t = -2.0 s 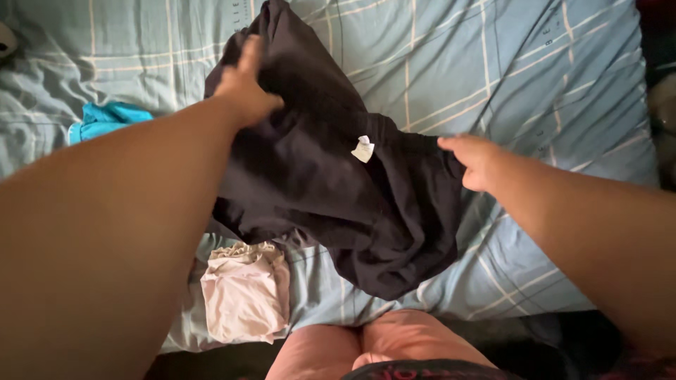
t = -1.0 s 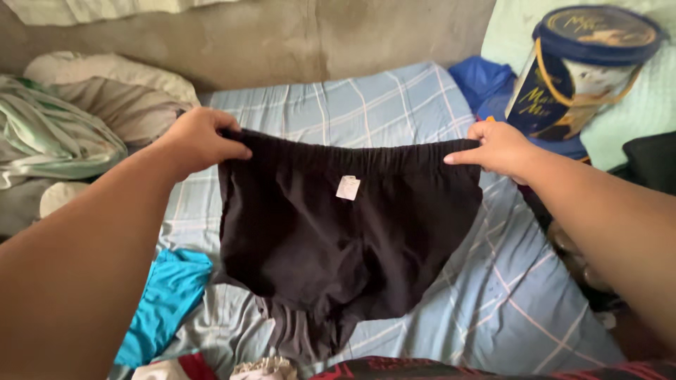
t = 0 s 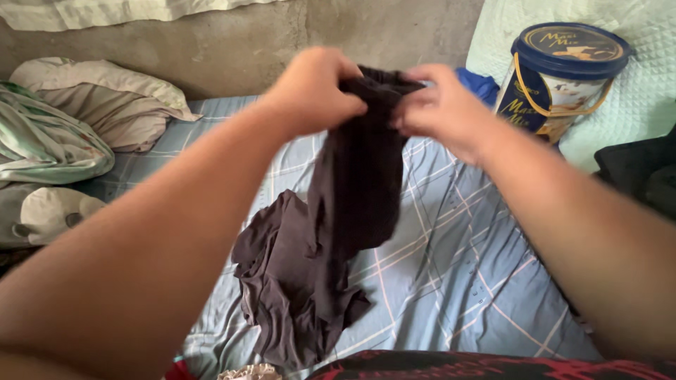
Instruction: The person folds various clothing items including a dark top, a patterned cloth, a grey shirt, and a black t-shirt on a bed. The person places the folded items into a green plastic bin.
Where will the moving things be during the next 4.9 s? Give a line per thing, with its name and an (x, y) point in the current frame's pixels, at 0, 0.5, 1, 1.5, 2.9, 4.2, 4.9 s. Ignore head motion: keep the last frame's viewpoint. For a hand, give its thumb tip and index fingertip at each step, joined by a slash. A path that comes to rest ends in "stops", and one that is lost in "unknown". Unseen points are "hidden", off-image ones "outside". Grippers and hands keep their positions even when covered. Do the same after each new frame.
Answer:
black shorts: (359, 174) (393, 216) (402, 183) (409, 287) (405, 276) (391, 285) (391, 285)
dark charcoal FUBU t-shirt: (287, 280) (287, 280) (287, 280) (287, 280) (301, 248) (237, 186) (244, 191)
left hand: (366, 108)/(359, 87) (337, 143)/(341, 125) (352, 214)/(369, 188) (362, 325)/(360, 306) (269, 277)/(252, 283) (143, 97)/(129, 100) (131, 94)/(122, 108)
right hand: (405, 121)/(416, 82) (433, 135)/(429, 124) (464, 217)/(454, 195) (459, 333)/(466, 322) (401, 313)/(395, 283) (331, 88)/(336, 77) (333, 130)/(316, 119)

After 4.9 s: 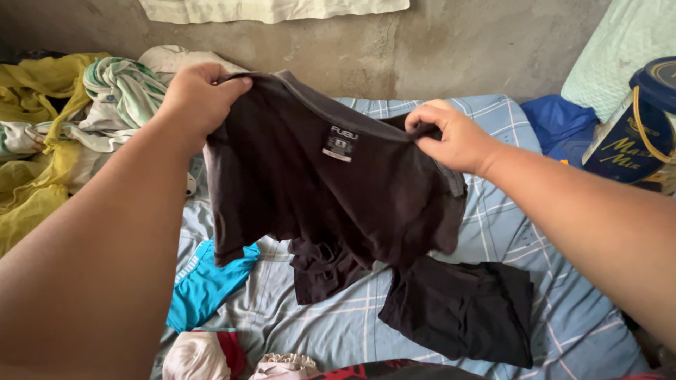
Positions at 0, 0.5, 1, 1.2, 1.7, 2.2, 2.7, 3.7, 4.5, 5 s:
dark charcoal FUBU t-shirt: (333, 185) (334, 200) (361, 87) (376, 95) (375, 259) (378, 122) (367, 288) (370, 282) (371, 278) (386, 197)
left hand: (251, 81)/(239, 94) (230, 146)/(212, 135) (230, 4)/outside (226, 29)/(230, 1) (262, 278)/(259, 278) (238, 107)/(243, 84) (249, 271)/(264, 264) (277, 331)/(270, 331) (295, 324)/(286, 323) (266, 160)/(270, 154)
right hand: (421, 140)/(408, 127) (449, 162)/(453, 141) (524, 26)/(527, 24) (547, 26)/(551, 25) (470, 280)/(473, 281) (541, 52)/(504, 47) (474, 269)/(466, 292) (469, 366)/outside (457, 318)/(455, 311) (512, 155)/(487, 155)

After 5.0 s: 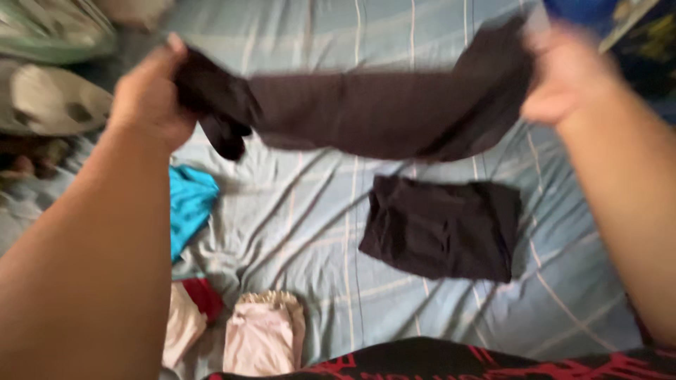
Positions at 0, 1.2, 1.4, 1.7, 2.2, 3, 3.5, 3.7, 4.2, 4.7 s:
dark charcoal FUBU t-shirt: (359, 111) (365, 46) (381, 157) (379, 207) (379, 202) (377, 210) (394, 212) (395, 214) (427, 213) (430, 212)
left hand: (182, 69)/(188, 59) (167, 53)/(151, 12) (244, 195)/(245, 191) (277, 252)/(273, 257) (264, 250)/(274, 246) (295, 266)/(287, 266) (301, 225)/(305, 226) (299, 211)/(301, 210) (387, 220)/(377, 201) (403, 248)/(395, 206)
right hand: (531, 45)/(495, 47) (589, 57)/(597, 50) (530, 203)/(533, 200) (499, 260)/(503, 249) (504, 229)/(509, 230) (421, 261)/(440, 221) (350, 299)/(341, 265) (359, 310)/(343, 268) (363, 305)/(355, 284) (497, 244)/(511, 259)

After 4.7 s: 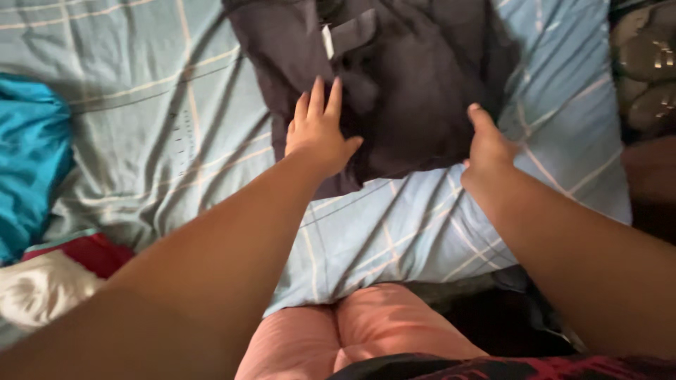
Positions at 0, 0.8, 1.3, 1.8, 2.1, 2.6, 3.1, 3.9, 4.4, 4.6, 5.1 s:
dark charcoal FUBU t-shirt: (386, 84) (379, 83) (350, 54) (331, 73) (324, 71) (346, 99) (346, 93) (322, 79) (312, 94) (308, 93) (287, 26)
left hand: (352, 141)/(334, 82) (346, 131)/(337, 107) (458, 83)/(462, 51) (335, 84)/(318, 59) (356, 71)/(347, 86) outside unknown
right hand: (471, 113)/(488, 129) (470, 137)/(466, 145) (415, 128)/(419, 104) (392, 144)/(398, 119) (399, 137)/(424, 83) (402, 150)/(409, 98) (403, 165)/(386, 116) (377, 172)/(382, 149) (378, 175)/(381, 162) (379, 165)/(374, 164) (385, 74)/(328, 120)

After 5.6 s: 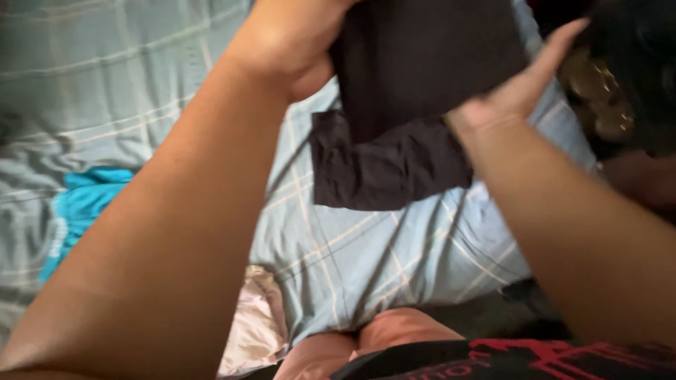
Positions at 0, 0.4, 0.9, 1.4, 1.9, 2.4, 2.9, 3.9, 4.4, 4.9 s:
black shorts: (389, 169) (389, 169) (389, 169) (406, 196) (447, 285) hidden hidden hidden hidden hidden
dark charcoal FUBU t-shirt: (428, 58) (404, 152) (402, 147) (400, 144) (457, 169) hidden hidden hidden hidden hidden
right hand: (580, 19)/outside (501, 160)/(478, 168) (478, 153)/(478, 153) (449, 159)/(441, 161) (525, 193)/(510, 184) outside unknown

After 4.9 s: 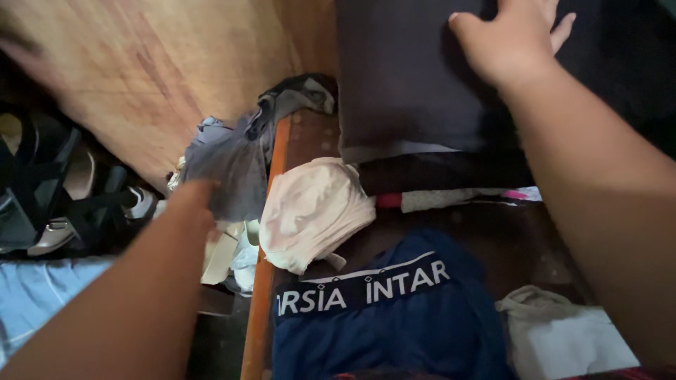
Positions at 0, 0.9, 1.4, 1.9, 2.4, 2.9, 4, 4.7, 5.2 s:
grey shirt: (235, 158) (186, 76) (174, 35) (176, 54) outside (474, 33) (465, 50) (458, 35) (458, 35)
left hand: (221, 165)/(220, 169) (137, 10)/(167, 14) outside outside outside (381, 5)/outside outside outside outside
right hand: (457, 21)/outside (416, 44)/outside (357, 12)/(241, 79) outside unknown

